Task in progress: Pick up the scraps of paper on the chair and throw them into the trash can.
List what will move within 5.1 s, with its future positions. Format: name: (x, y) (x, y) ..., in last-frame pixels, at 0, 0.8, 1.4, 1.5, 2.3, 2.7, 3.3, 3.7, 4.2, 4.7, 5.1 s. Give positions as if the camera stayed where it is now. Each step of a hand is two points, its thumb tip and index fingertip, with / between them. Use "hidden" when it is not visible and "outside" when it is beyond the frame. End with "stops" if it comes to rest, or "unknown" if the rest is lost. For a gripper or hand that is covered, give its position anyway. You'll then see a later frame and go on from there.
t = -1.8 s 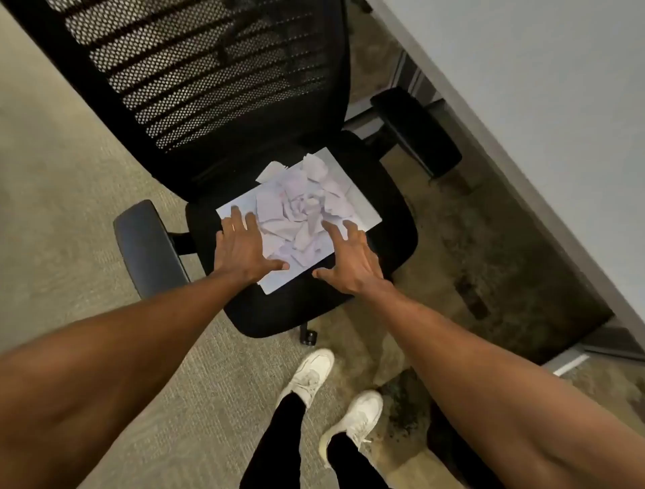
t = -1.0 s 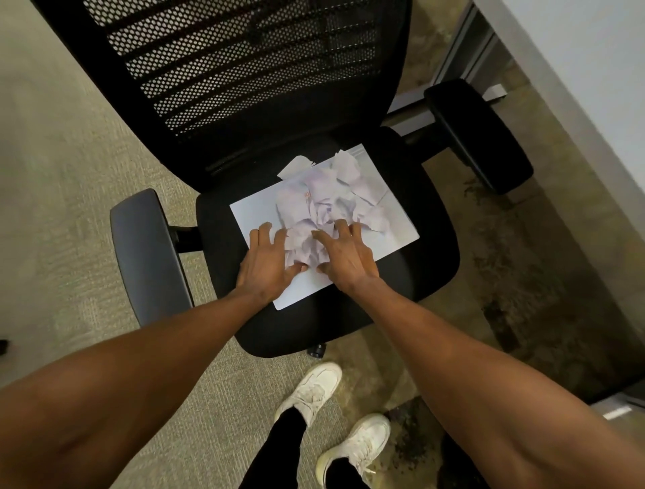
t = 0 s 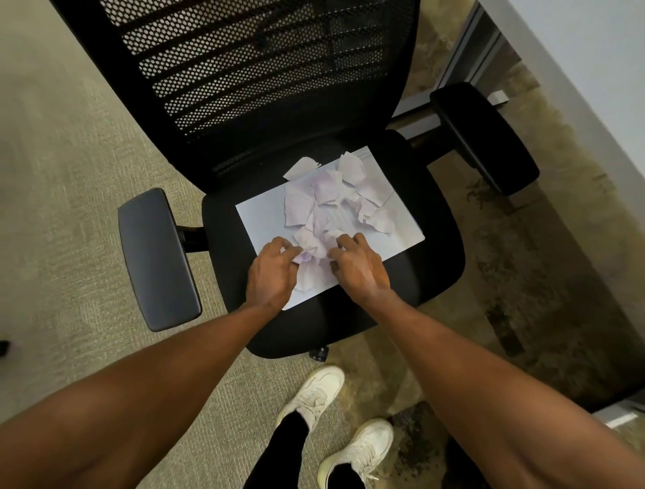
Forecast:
bunch of torn paper scraps: (303, 256) (282, 246) (409, 330) (433, 355) outside outside outside hidden hidden hidden hidden
bunch of torn paper scraps: (332, 242) (351, 250) (484, 380) (506, 418) outside outside hidden hidden hidden hidden hidden
bunch of torn paper scraps: hidden (306, 246) (306, 246) (306, 246) (306, 246) (306, 246) (306, 246) (306, 246) (306, 246) (306, 246) (317, 236)
left hand: (293, 259)/(297, 248) (280, 245)/(282, 243) (401, 324)/(399, 326) (425, 349)/(425, 350) outside outside outside outside (456, 419)/(442, 423) (357, 297)/(327, 263) (340, 260)/(293, 205)
right hand: (335, 260)/(334, 253) (364, 251)/(364, 242) (462, 382)/(467, 377) (480, 416)/(485, 411) outside outside outside outside (486, 429)/(501, 419) (398, 304)/(433, 267) (350, 240)/(388, 191)

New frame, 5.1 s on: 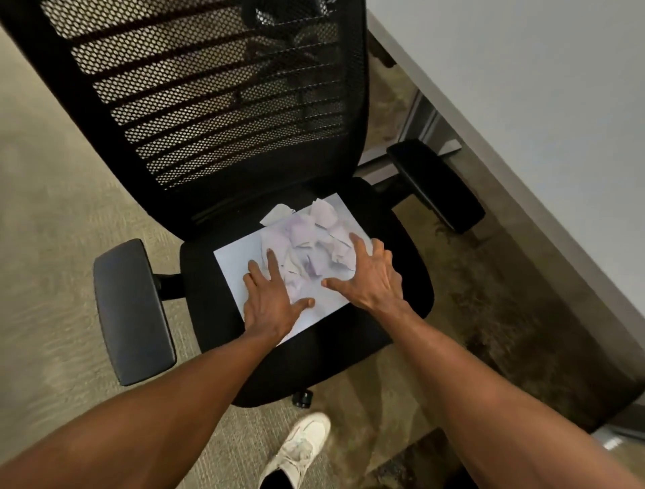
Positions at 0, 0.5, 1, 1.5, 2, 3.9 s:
bunch of torn paper scraps: (292, 277) (292, 286) (292, 294) (292, 302) (291, 292) outside
bunch of torn paper scraps: (341, 248) (332, 248) (322, 258) (338, 280) (357, 291) outside
left hand: (315, 299)/(268, 250) (312, 292)/(302, 257) (297, 287)/(293, 273) (284, 297)/(288, 291) (290, 292)/(294, 286) outside
right hand: (323, 280)/(355, 233) (305, 270)/(324, 231) (318, 275)/(318, 264) (342, 291)/(329, 274) (346, 289)/(348, 283) outside

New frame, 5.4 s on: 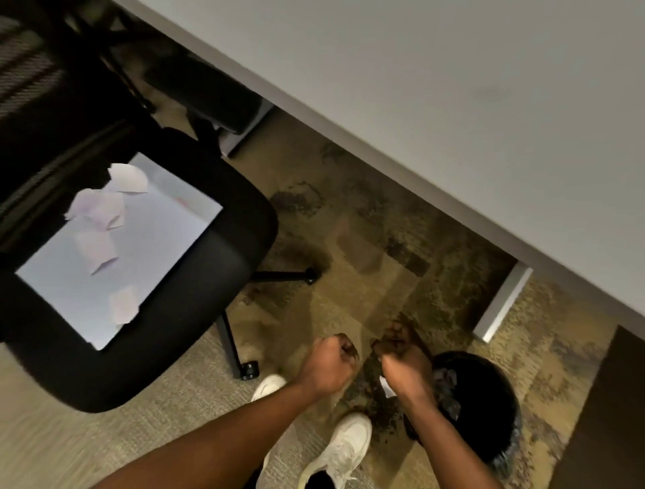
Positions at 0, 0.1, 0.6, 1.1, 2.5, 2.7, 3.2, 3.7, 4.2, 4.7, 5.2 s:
bunch of torn paper scraps: (97, 250) (97, 250) (97, 250) (97, 250) (120, 262) (121, 264) (120, 267) (126, 267) (224, 269) (348, 317) (442, 378)
bunch of torn paper scraps: (107, 203) (107, 203) (107, 203) (109, 200) (151, 220) (149, 220) (150, 235) (180, 241) (295, 271) (381, 337) (445, 402)
left hand: (349, 358)/(353, 357) (326, 334)/(330, 335) (164, 241)/(150, 239) (130, 298)/(70, 238) (112, 267)/(100, 252) (114, 266)/(102, 251) (109, 262)/(104, 251) (114, 262)/(113, 261) (224, 267)/(219, 267) (351, 320)/(346, 319) (444, 380)/(434, 379)
right hand: (377, 344)/(382, 332) (345, 324)/(357, 308) (201, 234)/(211, 208) (78, 223)/(62, 166) (131, 229)/(120, 204) (120, 221)/(115, 194) (112, 245)/(105, 213) (136, 235)/(141, 229) (264, 264)/(276, 269) (374, 329)/(382, 339) (454, 404)/(459, 408)

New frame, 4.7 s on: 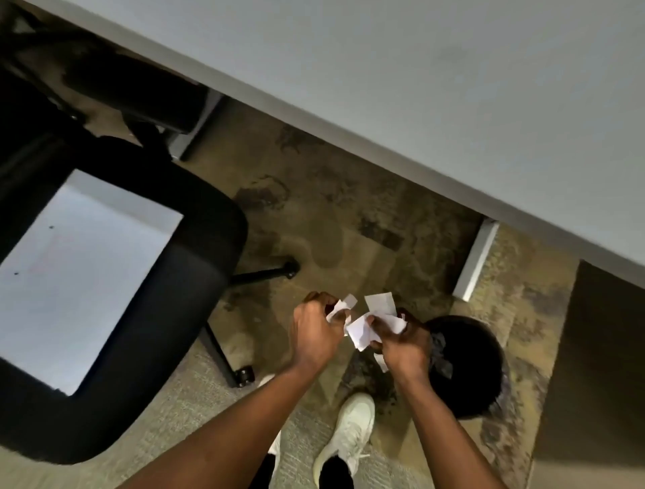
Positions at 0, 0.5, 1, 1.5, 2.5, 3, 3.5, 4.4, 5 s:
bunch of torn paper scraps: (342, 309) (440, 350) (458, 366) (444, 366) hidden hidden hidden hidden hidden
bunch of torn paper scraps: (375, 321) (442, 370) (458, 368) (440, 366) stops
single paper scrap: (382, 362) (382, 362) (382, 362) hidden hidden (376, 353) (376, 379) (456, 376) hidden
left hand: (345, 310)/(339, 310) (441, 350)/(431, 351) (460, 369)/(446, 358) (439, 374)/(428, 370) (357, 344)/(353, 343) (358, 336)/(351, 332) (360, 360)/(354, 362) (389, 380)/(381, 383) (357, 362)/(346, 373)
right hand: (369, 315)/(378, 324) (453, 371)/(458, 374) (477, 371)/(488, 375) (467, 384)/(474, 383) (380, 371)/(379, 362) (372, 376)/(387, 380) (389, 385)/(381, 371) (448, 388)/(457, 380) (392, 372)/(392, 361)

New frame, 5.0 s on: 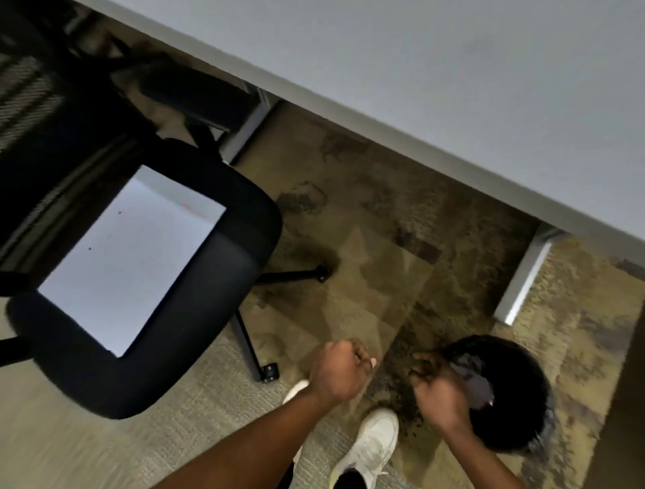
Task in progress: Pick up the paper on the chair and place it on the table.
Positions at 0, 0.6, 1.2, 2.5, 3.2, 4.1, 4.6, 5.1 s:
white paper with red print: (133, 259) (133, 259) (131, 258) (221, 353) (281, 222) outside outside outside
left hand: (374, 361)/(362, 370) (187, 249)/(187, 256) (120, 261)/(76, 240) (129, 340)/(104, 344) (85, 243)/(40, 222) outside outside outside
right hand: (411, 377)/(412, 366) (230, 306)/(229, 300) (146, 278)/(171, 273) (289, 403)/(304, 368) (491, 337)/(498, 247) outside outside outside

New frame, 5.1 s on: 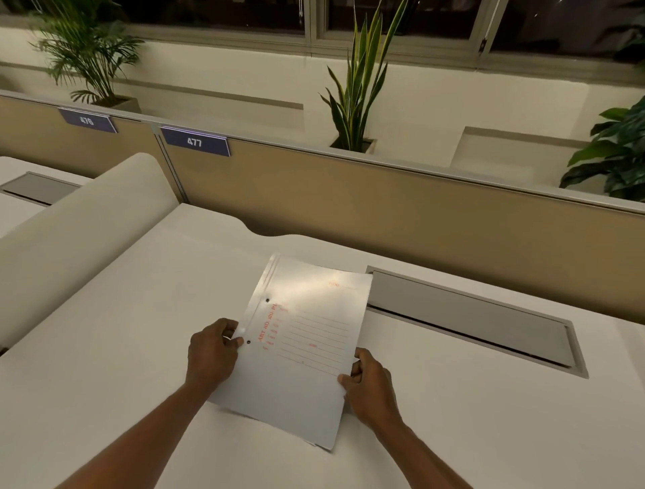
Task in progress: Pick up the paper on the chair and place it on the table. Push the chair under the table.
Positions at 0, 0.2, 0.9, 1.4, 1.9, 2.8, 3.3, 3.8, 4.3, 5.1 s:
white paper with red print: (297, 345) (300, 317) (309, 295) stops
left hand: (240, 340)/(239, 331) (247, 315)/(246, 307) (256, 287)/(254, 279) (265, 289)/(262, 281) (266, 315)/(260, 315) outside outside outside unknown
right hand: (343, 378)/(344, 357) (342, 348)/(344, 330) (344, 314)/(350, 301) (345, 313)/(351, 307) (343, 364)/(346, 347) outside outside outside unknown

